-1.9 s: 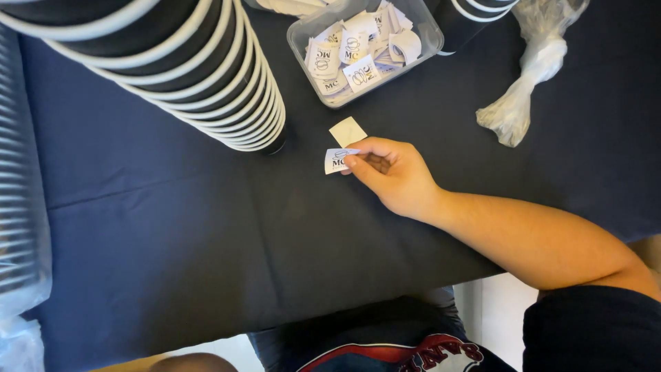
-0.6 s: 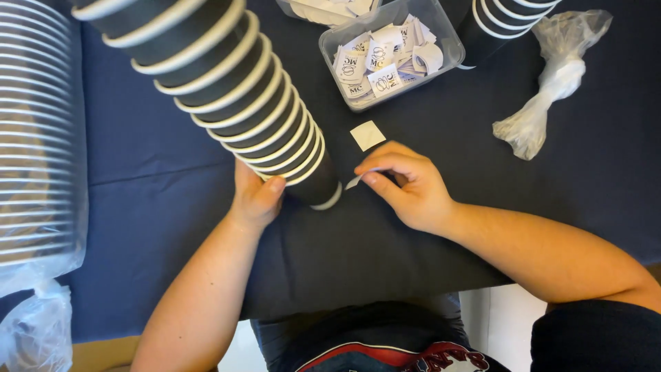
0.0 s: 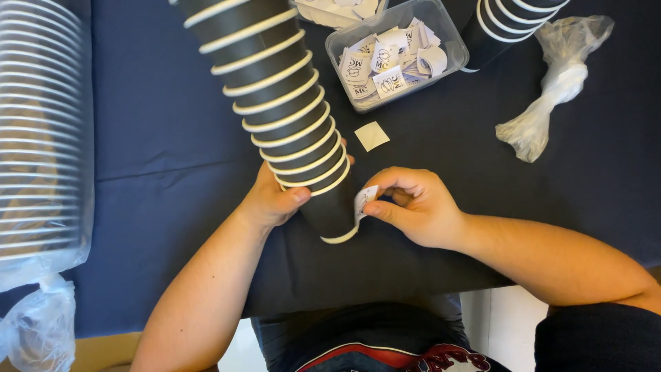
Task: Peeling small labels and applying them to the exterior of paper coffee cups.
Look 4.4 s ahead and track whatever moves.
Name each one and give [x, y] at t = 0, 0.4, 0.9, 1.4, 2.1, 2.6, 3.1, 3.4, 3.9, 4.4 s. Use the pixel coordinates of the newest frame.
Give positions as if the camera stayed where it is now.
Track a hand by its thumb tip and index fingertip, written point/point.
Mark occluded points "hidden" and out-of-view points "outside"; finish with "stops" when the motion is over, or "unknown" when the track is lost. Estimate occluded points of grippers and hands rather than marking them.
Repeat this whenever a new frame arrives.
tall stack of black paper cups: [271, 88] [278, 93] [283, 97] [295, 99] [299, 103] [280, 104] [220, 90] [84, 91] [87, 84] [317, 71]
black paper cup: [330, 212] [327, 208] [335, 210] [338, 216] [339, 220] [337, 232] [332, 204] [326, 138] [280, 75] [280, 75]
white MC logo label: [365, 202] [360, 210] [357, 212] [355, 216] [355, 219] [343, 231] [345, 219] [341, 166] [284, 104] [284, 104]
left hand: [315, 196]/[325, 139] [297, 182]/[327, 134] [312, 170]/[332, 133] [320, 177]/[337, 133] [324, 194]/[338, 144] [300, 209]/[334, 147] [303, 181]/[283, 119] [160, 164]/[169, 98] [195, 202]/[196, 118] [271, 238]/[305, 140]
right hand: [365, 208]/[362, 195] [359, 211]/[364, 205] [354, 211]/[359, 207] [352, 216]/[360, 212] [352, 220]/[367, 214] [369, 206]/[348, 190] [308, 238]/[320, 180] [300, 188]/[326, 114] [247, 123]/[287, 32] [278, 140]/[280, 65]

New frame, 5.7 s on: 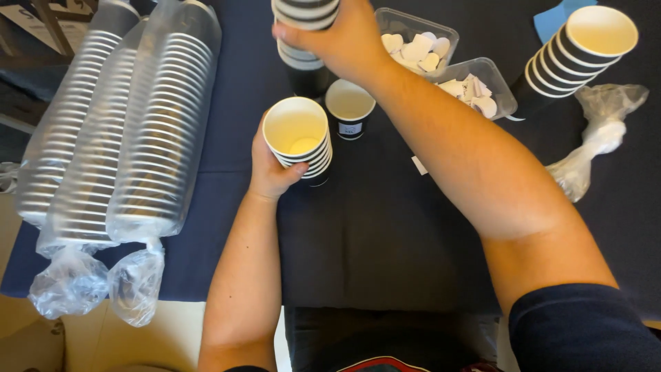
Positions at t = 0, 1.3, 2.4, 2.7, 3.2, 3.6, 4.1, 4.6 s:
tall stack of black paper cups: [306, 31] [318, 66] stops
short stack of black paper cups: [299, 142] [305, 126] [332, 136] [338, 135] [342, 138] [345, 132] [361, 138] [347, 140]
black paper cup: [314, 178] [332, 165] [354, 178] [359, 177] [357, 178] [360, 179] [363, 180] hidden
white MC logo label: hidden hidden hidden hidden hidden [448, 92] [457, 110] [434, 208]
square of label backing paper: [419, 165] [419, 165] [435, 162] [453, 159] stops
left hand: [305, 163]/[286, 107] [325, 157]/[271, 104] [355, 172]/[327, 120] [354, 169]/[332, 115] [321, 174]/[271, 117] [364, 173]/[324, 107] [362, 187]/[324, 112] [425, 215]/[417, 215]
right hand: [275, 42]/[291, 4] [427, 216]/[423, 214] [443, 153]/[441, 148] [476, 115]/[490, 114] [438, 96]/[446, 75] [450, 93]/[447, 91] [466, 104]/[456, 100] [442, 207]/[445, 197]

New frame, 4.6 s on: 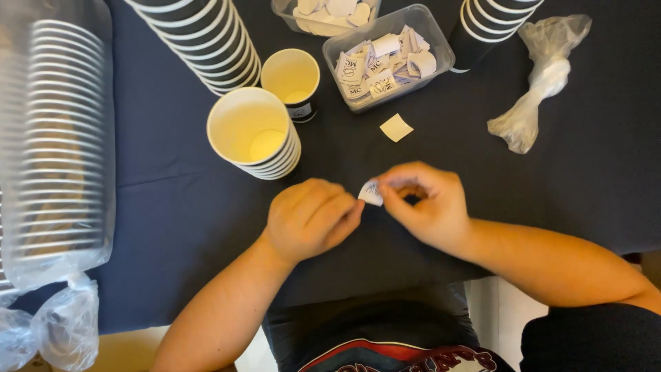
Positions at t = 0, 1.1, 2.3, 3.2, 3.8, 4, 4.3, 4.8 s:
white MC logo label: [371, 192] [369, 202] [370, 205] [368, 207] stops
left hand: [360, 203]/[351, 205] [363, 189]/[368, 185] [361, 190]/[367, 188] [363, 189]/[367, 188] [367, 189]/[366, 191] [367, 191]/[363, 192] [366, 188]/[362, 190] [367, 186]/[361, 188]
right hand: [382, 188]/[383, 178] [372, 193]/[363, 187] [372, 201]/[365, 188] stops

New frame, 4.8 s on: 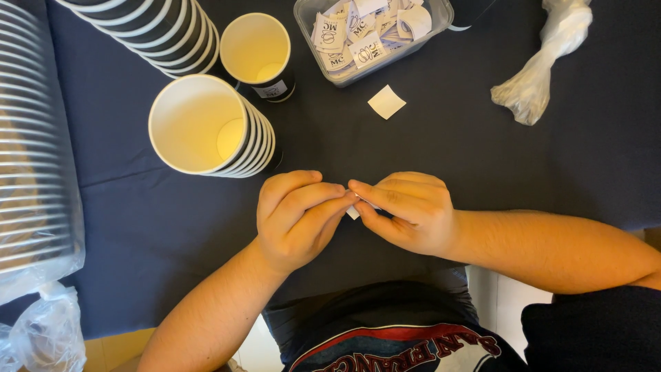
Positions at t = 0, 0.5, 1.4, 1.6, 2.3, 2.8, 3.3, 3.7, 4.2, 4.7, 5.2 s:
short stack of black paper cups: [212, 126] [212, 126] [212, 126] [212, 126] [212, 126] [212, 126] [212, 126] [212, 126] [212, 126] [255, 141] [280, 127]
black paper cup: [274, 156] [274, 156] [274, 156] [274, 156] [274, 156] [274, 156] hidden hidden hidden [329, 174] [303, 202]
white MC logo label: [355, 210] [355, 208] [358, 207] [362, 210] [365, 216] [364, 207] [349, 182] [356, 174] [381, 133] [383, 149] [389, 189]
square of label backing paper: hidden hidden hidden hidden hidden hidden [375, 134] [386, 118] stops
left hand: [351, 182]/[343, 186] [353, 181]/[346, 185] [358, 187]/[350, 190] [361, 187]/[353, 191] [363, 199]/[356, 197] [359, 199]/[354, 201] [329, 182]/[323, 187] [338, 182]/[332, 185] [254, 204]/[135, 209] [305, 195]/[271, 135] [259, 181]/[312, 132]
right hand: [362, 200]/[352, 186] [361, 198]/[352, 184] [363, 199]/[347, 195] [362, 196]/[351, 198] [361, 199]/[358, 203] [366, 189]/[364, 193] [395, 121]/[393, 121] [364, 197]/[353, 170] [391, 136]/[386, 120] [398, 146]/[394, 140] [401, 181]/[395, 178]

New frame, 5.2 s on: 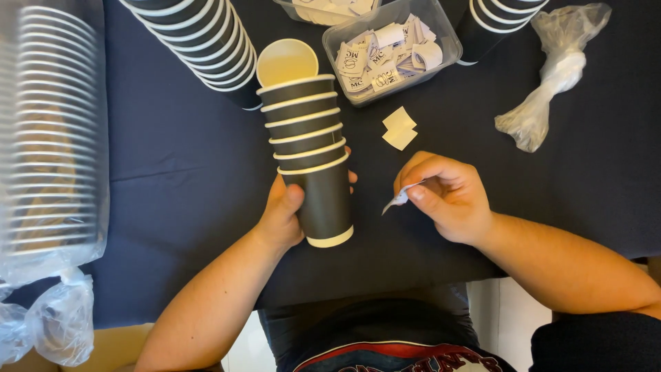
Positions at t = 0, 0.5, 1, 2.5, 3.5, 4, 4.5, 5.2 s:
short stack of black paper cups: [307, 134] [331, 134] [345, 136] [343, 145] [222, 153] [240, 154] [272, 152] [289, 139]
black paper cup: [320, 203] [341, 200] [349, 202] [353, 213] [365, 166] [282, 31] [284, 60] [284, 60]
white MC logo label: [399, 197] [388, 208] [368, 212] [362, 219] hidden hidden hidden hidden
left hand: [285, 180]/[332, 142] [310, 173]/[334, 141] [343, 203]/[330, 128] [353, 228]/[335, 144] [279, 174]/[250, 137] [255, 191]/[248, 137] [308, 193]/[279, 135] [318, 171]/[251, 113]
right hand: [409, 190]/[404, 188] [394, 206]/[393, 201] [372, 215]/[379, 192] [380, 197]/[384, 200] [381, 201]/[368, 142] [275, 91]/outside [339, 67]/[350, 44] [376, 40]/[369, 33]

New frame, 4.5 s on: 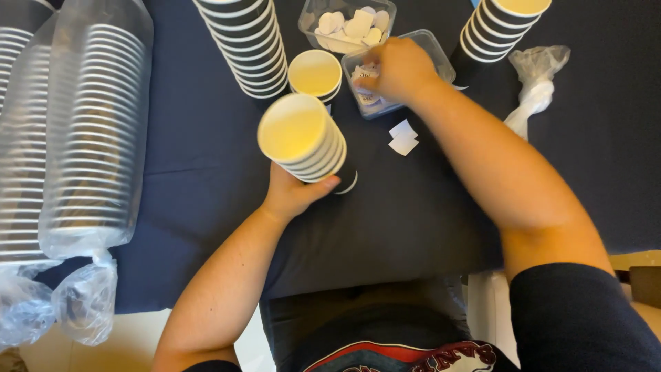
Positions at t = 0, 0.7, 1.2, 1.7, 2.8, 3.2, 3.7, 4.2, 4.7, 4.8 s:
short stack of black paper cups: [306, 142] [321, 131] [315, 116] stops
white MC logo label: hidden [397, 55] [378, 179] [381, 188] [383, 199] stops
left hand: [334, 178]/[311, 129] [343, 161]/[292, 108] [355, 200]/[333, 199] [371, 182]/[371, 176] [375, 186]/[372, 184] [374, 182]/[369, 184] [375, 171]/[371, 179] [379, 174]/[375, 183] [376, 184]/[370, 192] [374, 180]/[369, 186]
right hand: [357, 83]/[366, 65] [393, 58]/[388, 53] [382, 178]/[381, 172] [382, 183]/[376, 173] [384, 203]/[379, 189] stops

